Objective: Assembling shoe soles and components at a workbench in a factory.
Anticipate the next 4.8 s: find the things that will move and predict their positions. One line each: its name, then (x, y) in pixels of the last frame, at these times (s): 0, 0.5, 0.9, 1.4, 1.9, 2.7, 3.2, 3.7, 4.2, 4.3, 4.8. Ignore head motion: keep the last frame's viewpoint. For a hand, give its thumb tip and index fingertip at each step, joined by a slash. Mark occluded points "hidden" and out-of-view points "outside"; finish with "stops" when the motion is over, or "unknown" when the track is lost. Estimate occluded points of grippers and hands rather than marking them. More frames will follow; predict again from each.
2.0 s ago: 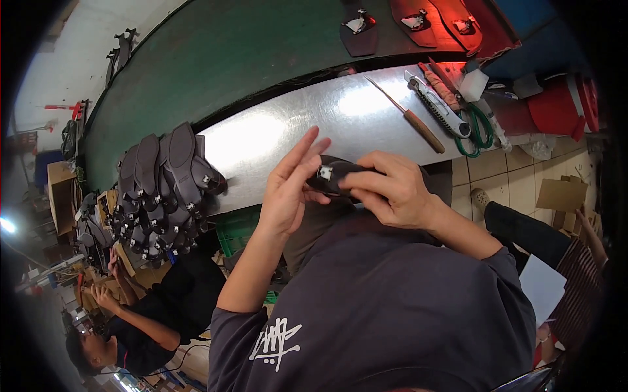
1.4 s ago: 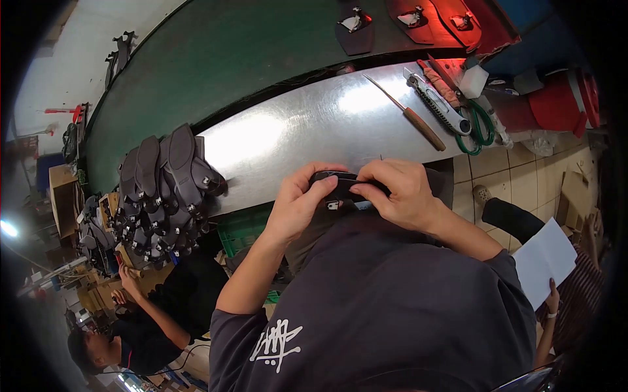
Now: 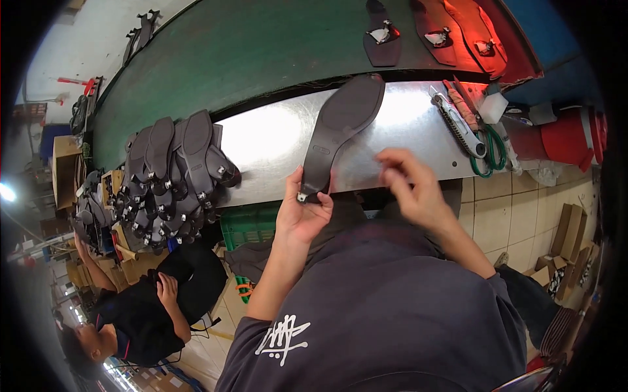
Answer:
black shoe sole with heel attached: (336, 129) (352, 129) (360, 138) (358, 146) (360, 145) (282, 123) (313, 134) (320, 121) (110, 150) (112, 167) hidden
thin metal file with wooden handle: (391, 172) (349, 202) (357, 187) (355, 186) (328, 227) (333, 208) (337, 170) (374, 137) (399, 114) (402, 124) (401, 122)
left hand: (297, 168)/(309, 165) (312, 166)/(321, 169) (298, 165)/(317, 170) (254, 177)/(309, 176) (249, 167)/(300, 171) (280, 151)/(307, 167) (312, 154)/(325, 159) (323, 155)/(334, 157) (121, 171)/(112, 161) (115, 188)/(112, 185) (106, 182)/(103, 177)
right hand: (392, 173)/(383, 156) (358, 206)/(344, 173) (363, 195)/(346, 171) (364, 190)/(344, 181) (345, 224)/(341, 220) (345, 216)/(348, 214) (335, 198)/(329, 159) (333, 173)/(320, 152) (413, 124)/(401, 111) (413, 125)/(403, 112) (404, 130)/(400, 114)

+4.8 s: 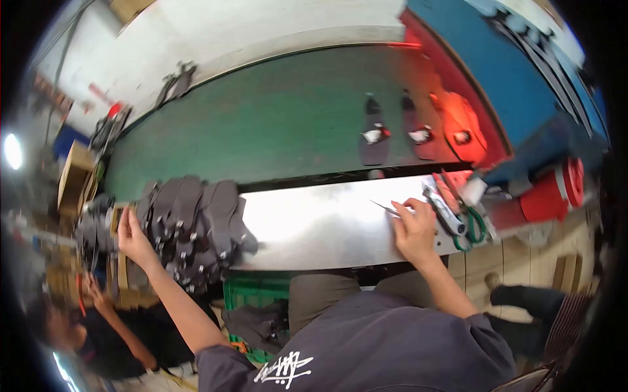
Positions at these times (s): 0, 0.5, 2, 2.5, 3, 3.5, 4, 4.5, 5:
black flexible shoe sole: (374, 133) (374, 133) (366, 220) (373, 235) (347, 257) (347, 258) (347, 259) (348, 259) (353, 262)
small black shoe heel with white inner face: (375, 134) (375, 134) (331, 223) (317, 247) (314, 255) (315, 259) (318, 255) stops
left hand: (134, 212)/(131, 207) (375, 134)/(365, 119) (328, 226)/(330, 215) (311, 249)/(312, 234) (307, 259)/(305, 237) (303, 254)/(306, 244) (310, 259)/(311, 237) (314, 259)/(314, 237) (318, 267)/(314, 245)
right hand: (400, 219)/(397, 207) (381, 236)/(376, 228) (389, 225)/(380, 208) (367, 252)/(379, 233) (353, 272)/(345, 247) stops

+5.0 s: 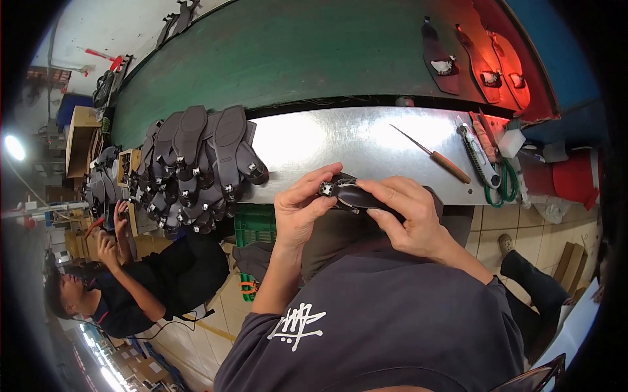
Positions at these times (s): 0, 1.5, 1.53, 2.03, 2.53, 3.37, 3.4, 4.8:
black flexible shoe sole: (375, 199) (381, 205) (381, 206) (383, 202) (377, 212) (382, 213) (382, 213) (373, 228)
small black shoe heel with white inner face: (337, 191) (348, 194) (348, 194) (349, 196) (348, 196) (346, 208) (346, 208) (338, 228)
left hand: (333, 203)/(330, 176) (334, 201)/(344, 177) (334, 202)/(344, 178) (343, 206)/(349, 181) (343, 202)/(350, 182) (332, 184)/(350, 184) (333, 184)/(351, 186) (347, 218)/(349, 211)
right hand: (375, 212)/(366, 183) (371, 207)/(363, 199) (371, 207)/(363, 200) (374, 217)/(361, 207) (365, 227)/(365, 210) (369, 217)/(373, 201) (369, 217)/(374, 203) (362, 223)/(365, 218)

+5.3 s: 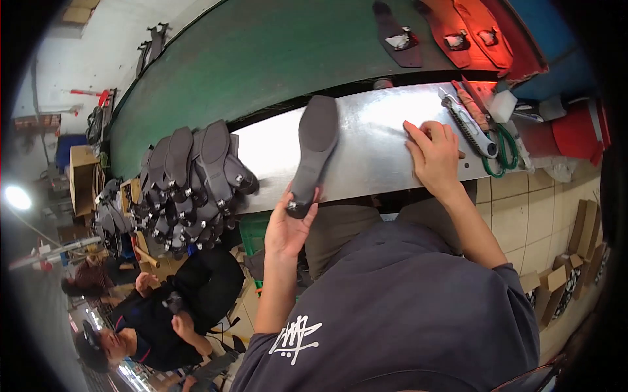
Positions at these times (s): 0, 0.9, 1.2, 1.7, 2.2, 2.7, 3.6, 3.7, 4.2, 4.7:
thin metal file with wooden handle: (424, 136) (355, 187) (352, 212) (356, 201) (339, 230) (340, 200) (350, 182) (345, 181) (356, 179) (401, 130)
black flexible shoe sole: (313, 152) (342, 137) (345, 142) (348, 146) (348, 144) (254, 158) (324, 148) (327, 146) (327, 135) (104, 226)
small black shoe heel with white inner face: (297, 205) (323, 198) (315, 196) (307, 202) (301, 203) (313, 197) (332, 195) (336, 193) (333, 178) hidden
left hand: (287, 193)/(294, 179) (310, 171)/(323, 174) (276, 172)/(312, 174) (258, 185)/(305, 186) (254, 179)/(299, 182) (272, 174)/(301, 178) (311, 171)/(340, 172) (320, 171)/(342, 173) (315, 159)/(323, 153) (105, 223)/(112, 218)
right hand: (415, 140)/(412, 125) (361, 192)/(345, 178) (354, 211)/(341, 183) (357, 204)/(343, 196) (355, 224)/(348, 219) (351, 207)/(350, 204) (344, 210)/(333, 174) (342, 209)/(329, 175) (347, 190)/(332, 167) (402, 144)/(393, 118)

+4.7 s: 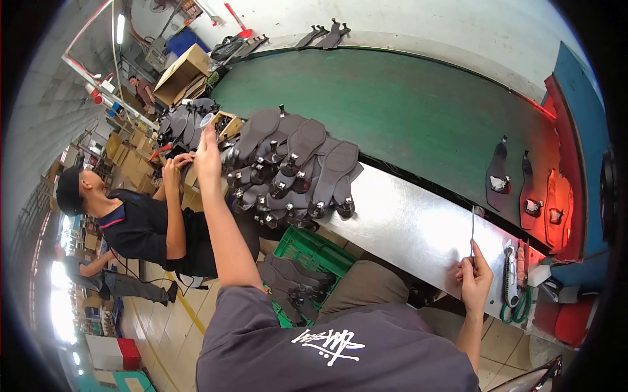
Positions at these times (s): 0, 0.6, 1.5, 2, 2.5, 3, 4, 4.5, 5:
thin metal file with wooden handle: (472, 253) (498, 244) (498, 240) (510, 258) (504, 261) (497, 264) stops
black flexible shoe sole: (498, 177) (498, 177) (493, 170) (480, 193) (490, 272) (452, 274) (438, 282) stops
small black shoe heel with white inner face: (499, 183) (499, 183) (496, 182) (473, 187) (437, 254) (418, 260) (408, 258) (424, 259) (425, 261)
left hand: (218, 125)/(219, 126) (487, 187)/(483, 167) (495, 183)/(493, 169) (465, 186)/(464, 174) (426, 256)/(433, 242) (415, 248)/(420, 241) (406, 248)/(414, 240) (413, 258)/(423, 239) (415, 259)/(424, 245)
right hand: (468, 262)/(473, 242) (484, 258)/(494, 243) (483, 255)/(494, 240) (488, 265)/(492, 258) (490, 266)/(499, 257) (442, 289)/(460, 258) (429, 299)/(441, 266) (439, 287)/(450, 266) unknown

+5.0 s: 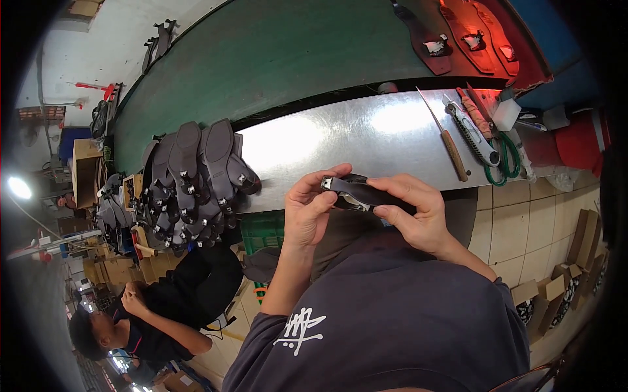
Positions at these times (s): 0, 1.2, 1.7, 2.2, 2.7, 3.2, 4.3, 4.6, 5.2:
black flexible shoe sole: (377, 196) (381, 209) (378, 208) (380, 201) (381, 201) (381, 210) (381, 201) (383, 209) (383, 210)
small black shoe heel with white inner face: (341, 193) (343, 202) (348, 206) (354, 197) (355, 193) (352, 197) (353, 194) (352, 206) (351, 213)
left hand: (332, 196)/(333, 172) (336, 215)/(337, 189) (331, 221)/(341, 197) (338, 203)/(348, 176) (340, 200)/(352, 174) (345, 204)/(353, 179) (345, 194)/(353, 168) (343, 193)/(354, 177) (353, 203)/(361, 196)

